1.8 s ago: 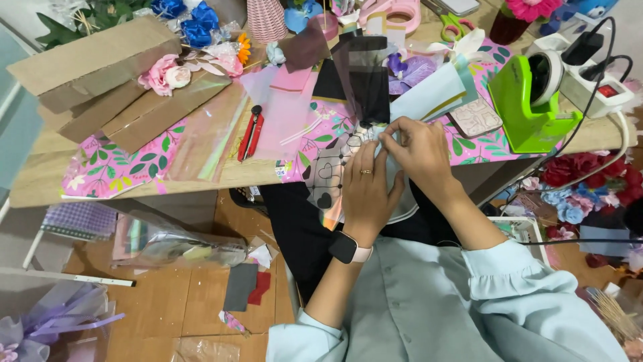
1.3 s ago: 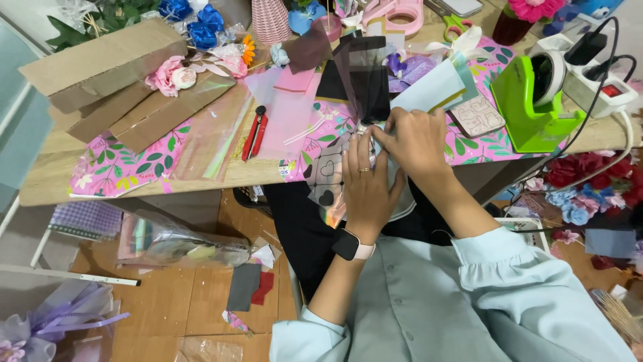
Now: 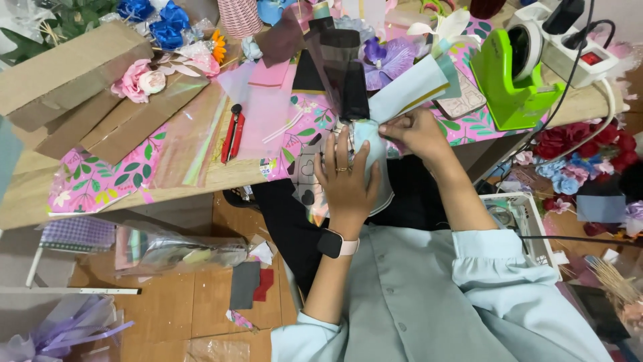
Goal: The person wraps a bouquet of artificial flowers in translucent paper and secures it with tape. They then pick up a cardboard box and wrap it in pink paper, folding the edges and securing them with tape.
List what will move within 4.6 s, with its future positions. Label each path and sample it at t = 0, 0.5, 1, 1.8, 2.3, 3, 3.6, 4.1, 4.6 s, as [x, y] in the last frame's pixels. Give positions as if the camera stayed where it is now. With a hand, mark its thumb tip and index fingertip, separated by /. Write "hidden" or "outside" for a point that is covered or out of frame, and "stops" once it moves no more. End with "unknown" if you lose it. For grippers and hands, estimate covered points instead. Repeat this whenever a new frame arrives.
wrapped bouquet of artificial flowers: [362, 101] [348, 105] [340, 105] [365, 106] [350, 128] [294, 165] [301, 174] [288, 180] [289, 179]
left hand: [375, 161]/[368, 145] [351, 176]/[345, 161] [347, 172]/[338, 157] [377, 183]/[368, 166] [371, 191]/[344, 159] [336, 187]/[314, 168] [340, 195]/[319, 177] [321, 196]/[306, 177] [316, 190]/[307, 177]
right hand: [379, 129]/[386, 124] [373, 138]/[374, 134] [365, 131]/[376, 118] [356, 151]/[367, 133] [374, 188]/[371, 155] [439, 150]/[433, 159] [435, 151]/[433, 169] [435, 159]/[438, 174] [441, 154]/[438, 169]

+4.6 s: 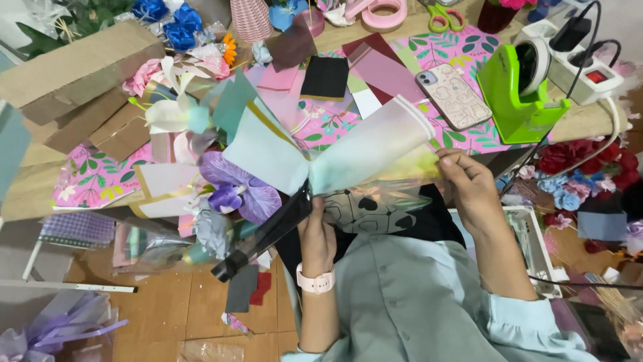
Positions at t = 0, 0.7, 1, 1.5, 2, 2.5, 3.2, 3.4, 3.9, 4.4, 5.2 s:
wrapped bouquet of artificial flowers: [291, 179] [277, 201] [289, 202] [256, 210] [269, 206] [268, 191] [344, 170] [323, 107] [269, 57] outside outside
left hand: [319, 192]/[310, 178] [293, 194]/[298, 172] [307, 202]/[311, 181] [273, 222]/[279, 188] [283, 206]/[304, 201] [310, 192]/[292, 185] [365, 216]/[364, 209] [344, 158]/[328, 147] [276, 83]/[261, 77] outside outside
right hand: [443, 160]/[440, 175] [392, 199]/[391, 194] [372, 225]/[365, 233] [448, 170]/[439, 169] [421, 180]/[416, 170] [438, 171]/[434, 162] [428, 178]/[421, 163] [350, 163]/[348, 118] [310, 111]/[311, 76] [337, 20]/outside outside

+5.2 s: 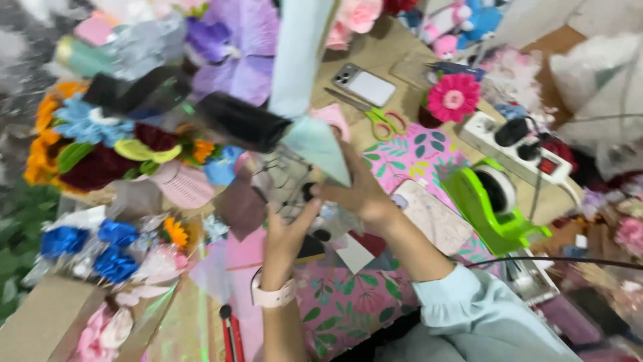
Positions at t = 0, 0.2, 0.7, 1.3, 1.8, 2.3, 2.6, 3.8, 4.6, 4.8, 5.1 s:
wrapped bouquet of artificial flowers: [256, 106] [278, 111] [304, 196] [303, 263] [279, 289] [270, 241] [243, 237] outside [292, 30] [287, 24] [278, 26]
pink handheld tape dispenser: [332, 123] [332, 123] [332, 123] [332, 123] [332, 123] [332, 123] [332, 123] [315, 133] [316, 141] [315, 148] [315, 148]
left hand: [331, 184]/[303, 167] [324, 212]/[302, 177] [304, 252]/[287, 234] [308, 298]/[294, 253] [280, 319]/[261, 268] [294, 259]/[282, 252] [281, 262]/[261, 240] [284, 149]/[278, 136] [250, 154]/[250, 143] [252, 154]/[253, 142] [255, 153]/[257, 141]
right hand: [309, 196]/[321, 143] [322, 202]/[326, 154] [377, 280]/[377, 208] [473, 293]/[464, 244] outside [364, 247]/[351, 220] [304, 270]/[291, 224] [310, 49]/[322, 9] [294, 74]/[300, 35] [293, 70]/[302, 32] [283, 77]/[291, 47]

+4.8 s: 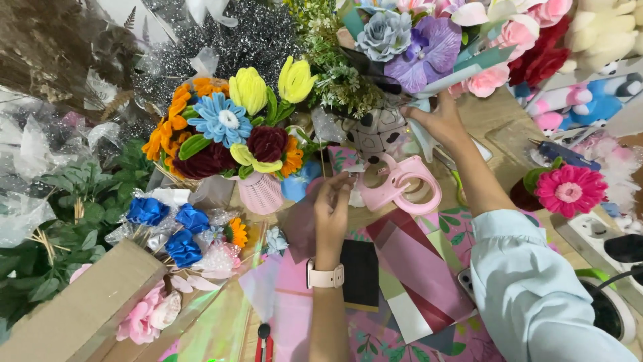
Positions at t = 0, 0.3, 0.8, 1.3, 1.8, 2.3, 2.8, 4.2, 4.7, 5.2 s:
wrapped bouquet of artificial flowers: [417, 70] [405, 70] [394, 75] [406, 72] [396, 83] [390, 82] [385, 84] [357, 170] stops
cardboard box holding blue roses: [88, 305] [88, 305] [88, 305] [88, 305] [88, 305] [88, 305] [88, 305] [61, 333] outside outside
pink paper sheet with gold edge: [294, 307] [294, 307] [294, 307] [294, 307] [294, 307] [294, 307] [294, 307] [294, 307] [301, 321] [297, 304]
left hand: [345, 186]/[348, 174] [347, 185]/[350, 174] [345, 186]/[346, 174] [313, 188]/[302, 170] [293, 194]/[283, 174] [271, 203]/[261, 183] [230, 227]/[223, 208] [142, 300]/[71, 268] outside outside
right hand: [402, 113]/[422, 79] [390, 117]/[404, 90] [383, 114]/[402, 89] [380, 114]/[412, 84] [391, 121]/[410, 87] [389, 115]/[408, 97] [397, 114]/[414, 96] [327, 266]/[316, 259] [323, 273]/[326, 254] [314, 277]/[311, 252]

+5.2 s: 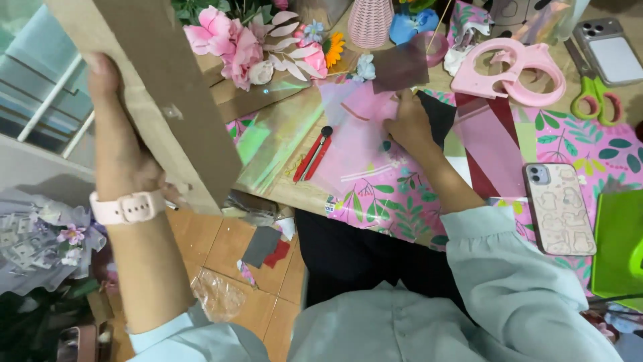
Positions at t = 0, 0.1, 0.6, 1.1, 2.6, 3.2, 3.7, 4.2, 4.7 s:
cardboard box holding blue roses: [161, 96] [162, 120] [298, 209] [408, 281] [457, 325] [460, 319] stops
pink paper sheet with gold edge: [364, 136] [362, 135] [442, 116] [601, 199] [464, 337] [451, 307] [407, 331] [418, 309] [433, 318]
pink paper sheet with gold edge: hidden hidden [444, 116] [595, 185] [468, 335] [457, 308] [519, 321] [498, 311] [484, 307]
left hand: [95, 62]/[146, 39] [104, 122]/[165, 77] [253, 195]/[292, 178] [379, 245]/[414, 246] [444, 347]/[440, 328] [425, 324]/[425, 316] [392, 328]/[404, 297] [406, 329]/[396, 288] [436, 351]/[422, 299]
right hand: [388, 123]/[396, 99] [391, 122]/[395, 94] [484, 102]/[498, 91] outside [507, 313]/[534, 290] [485, 328]/[481, 311] [549, 320]/[550, 312] [520, 327]/[523, 311] [504, 329]/[510, 305]

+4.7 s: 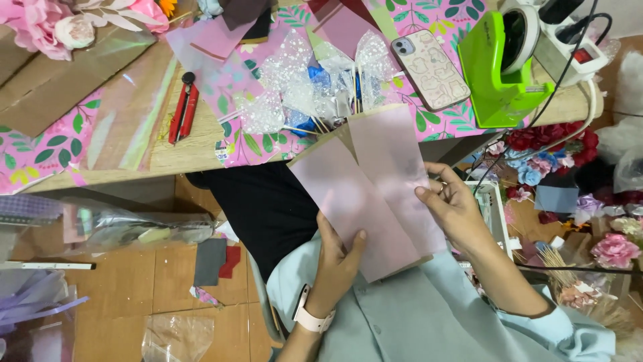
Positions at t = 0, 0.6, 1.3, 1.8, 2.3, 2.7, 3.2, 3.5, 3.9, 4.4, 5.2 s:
pink paper sheet with gold edge: [352, 206] [355, 207] [368, 203] [368, 201] [370, 203] [373, 203] [378, 206] [382, 211] [388, 214] [378, 212] [377, 200]
pink paper sheet with gold edge: [397, 181] [398, 185] [408, 191] [409, 189] [419, 193] [416, 195] [416, 196] [437, 194] [435, 200] [424, 196] [412, 188]
left hand: [361, 230]/[333, 192] [365, 233]/[332, 194] [370, 229]/[338, 191] [369, 228]/[338, 190] [368, 232]/[342, 196] [373, 232]/[346, 195] [377, 234]/[354, 197] [393, 232]/[375, 193] [390, 190]/[396, 182] [377, 195]/[385, 194] [403, 196]/[385, 165]
right hand: [418, 189]/[417, 168] [418, 191]/[415, 170] [428, 202]/[425, 181] [428, 203]/[427, 183] [417, 220]/[422, 188] [409, 221]/[419, 190] [400, 225]/[412, 190] [422, 229]/[433, 188] [420, 235]/[424, 199] [417, 227]/[420, 195] [412, 207]/[416, 179]

